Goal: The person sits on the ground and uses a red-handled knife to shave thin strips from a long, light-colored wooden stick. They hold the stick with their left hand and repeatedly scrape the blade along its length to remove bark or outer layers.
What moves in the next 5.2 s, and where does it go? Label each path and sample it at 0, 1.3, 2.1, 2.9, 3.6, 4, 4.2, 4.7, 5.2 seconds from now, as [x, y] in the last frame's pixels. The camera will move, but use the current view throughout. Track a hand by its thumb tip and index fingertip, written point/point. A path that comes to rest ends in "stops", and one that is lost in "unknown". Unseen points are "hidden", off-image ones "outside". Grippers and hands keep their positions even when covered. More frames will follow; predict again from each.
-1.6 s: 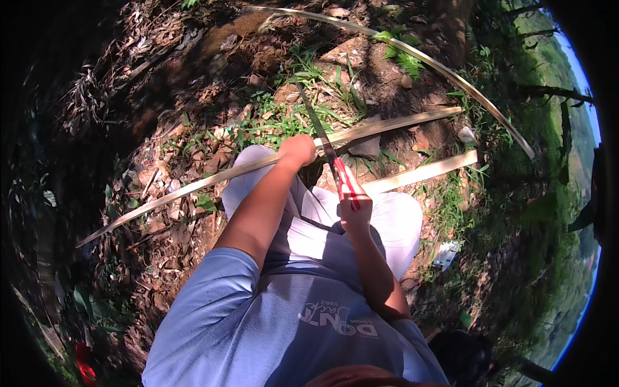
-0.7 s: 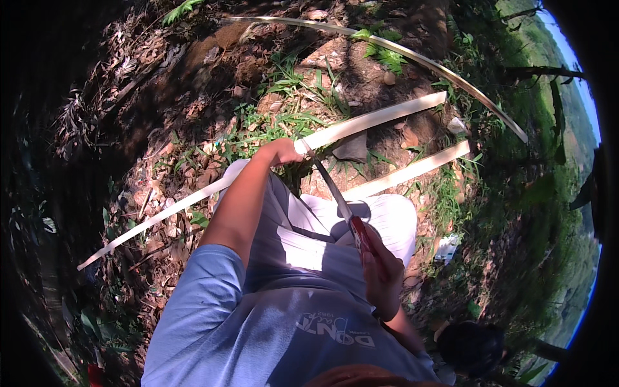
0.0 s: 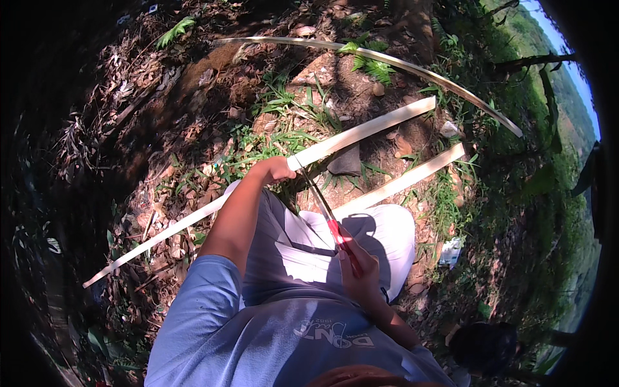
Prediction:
red-handled saw knife: [323, 205] [324, 205] [288, 141] [289, 151] [339, 240] [351, 232] [349, 213] [306, 173] [311, 188]
long pale wooden strip: [271, 172] [265, 181] [263, 185] [261, 184] [264, 180] [261, 180] [263, 180] [261, 182] [260, 188]
right hand: [343, 252]/[343, 229] [350, 253]/[351, 227] [305, 163]/[305, 148] [307, 178]/[307, 161] [371, 292]/[371, 271] [385, 296]/[386, 274] [387, 279]/[386, 251] [331, 210]/[331, 191] [335, 227]/[335, 210]

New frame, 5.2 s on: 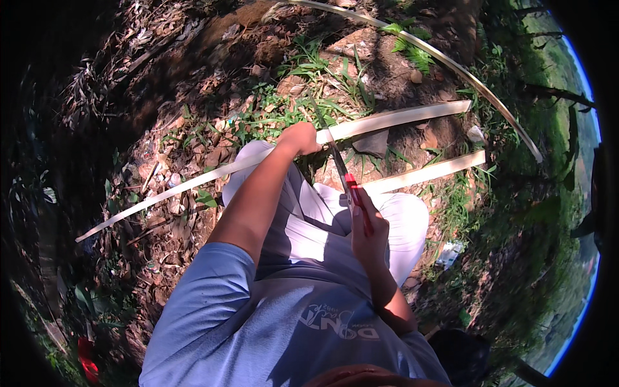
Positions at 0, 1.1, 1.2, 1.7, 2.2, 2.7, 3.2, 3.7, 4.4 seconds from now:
red-handled saw knife: [339, 163] [343, 168] [353, 188] [338, 143] [328, 129] [355, 192] [332, 141] [326, 132] [352, 191]
left hand: [316, 147]/[306, 143] [317, 147]/[306, 140] [316, 147]/[307, 140] [321, 146]/[312, 141] [315, 146]/[303, 141] [314, 146]/[304, 140] [314, 147]/[303, 145] [313, 146]/[301, 140] [311, 139]/[305, 130]
right hand: [357, 209]/[359, 191] [361, 215]/[365, 196] [376, 243]/[379, 223] [352, 181]/[353, 161] [337, 160]/[341, 140] [378, 243]/[376, 220] [342, 177]/[349, 159] [335, 164]/[340, 146] [373, 241]/[376, 220]

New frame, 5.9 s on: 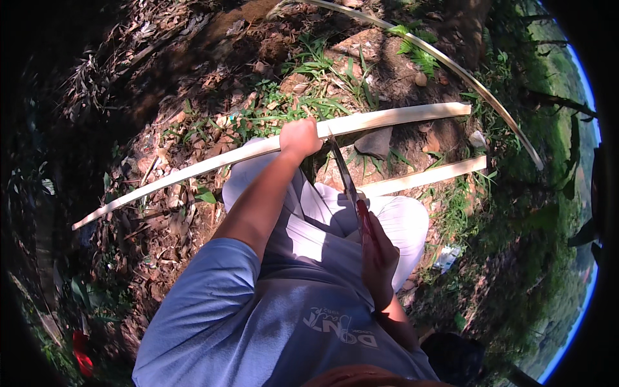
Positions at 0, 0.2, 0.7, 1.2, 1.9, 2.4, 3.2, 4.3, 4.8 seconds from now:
red-handled saw knife: [351, 186] [335, 144] [330, 127] [360, 191] [324, 114] [355, 193] [323, 120] [317, 101] [347, 177]
right hand: [369, 236]/[371, 214] [348, 182]/[349, 169] [341, 159]/[344, 141] [375, 236]/[376, 214] [335, 145]/[340, 128] [372, 242]/[375, 220] [340, 153]/[342, 137] [326, 126]/[329, 110] [362, 218]/[365, 199]

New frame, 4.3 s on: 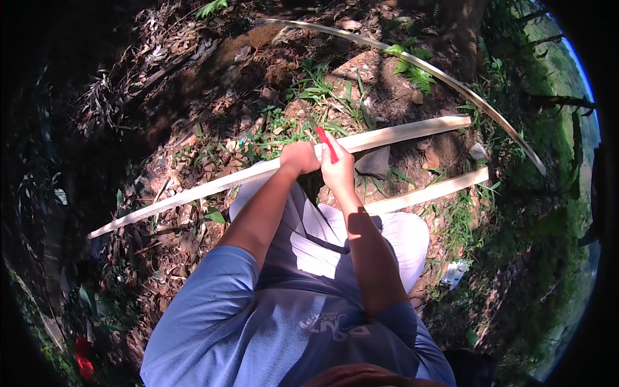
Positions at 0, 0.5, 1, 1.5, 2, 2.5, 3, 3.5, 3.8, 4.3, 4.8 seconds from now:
red-handled saw knife: [315, 126] [344, 196] [338, 173] [326, 145] [353, 218] [325, 137] [322, 138] [348, 213] [334, 170] [322, 135] [346, 205]
right hand: [325, 149]/[328, 134] [360, 235]/[363, 217] [353, 207]/[353, 192] [338, 176]/[341, 161] [372, 267]/[376, 245] [333, 163]/[336, 146] [332, 163]/[336, 147] [364, 261]/[368, 240] [349, 206]/[351, 191] [334, 155]/[336, 142] [361, 242]/[363, 223]

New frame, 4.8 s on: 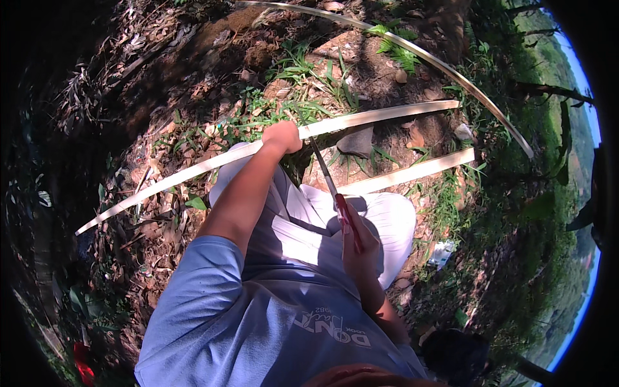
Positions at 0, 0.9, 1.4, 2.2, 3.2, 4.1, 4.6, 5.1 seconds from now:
red-handled saw knife: [331, 184] [303, 109] [327, 168] [332, 202] [304, 111] [347, 208] [331, 180] [304, 112]
long pale wooden strip: [263, 145] [268, 157] stops
left hand: [292, 143]/[289, 140] [304, 152]/[296, 150] [300, 154]/[297, 149] stops
right hand: [347, 223]/[348, 202] [314, 131]/[316, 117] [343, 211]/[344, 198] [354, 252]/[357, 227] [313, 131]/[316, 117] [369, 267]/[373, 246] [350, 224]/[354, 204] [312, 134]/[316, 118]

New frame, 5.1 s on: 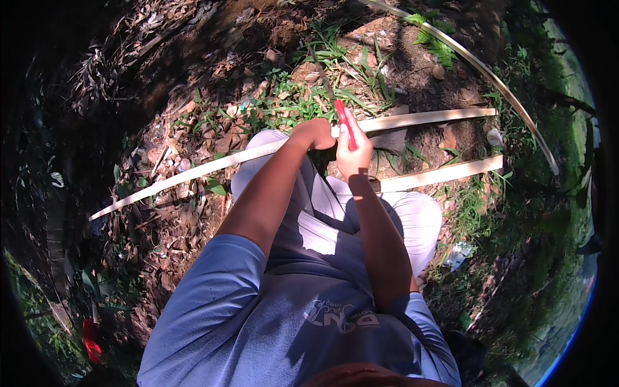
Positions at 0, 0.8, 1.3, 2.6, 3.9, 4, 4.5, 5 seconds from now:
red-handled saw knife: [336, 103] [373, 206] [370, 204] [342, 116] [331, 92] [331, 88] [358, 166] [371, 192]
left hand: [324, 142]/[323, 140] [329, 136]/[322, 130] stops
right hand: [343, 127]/[348, 109] [392, 262]/[396, 241] [388, 257]/[392, 232] [355, 155]/[361, 136] [339, 118]/[342, 105] [339, 110]/[343, 97] [372, 213]/[376, 196] [389, 244]/[394, 222]

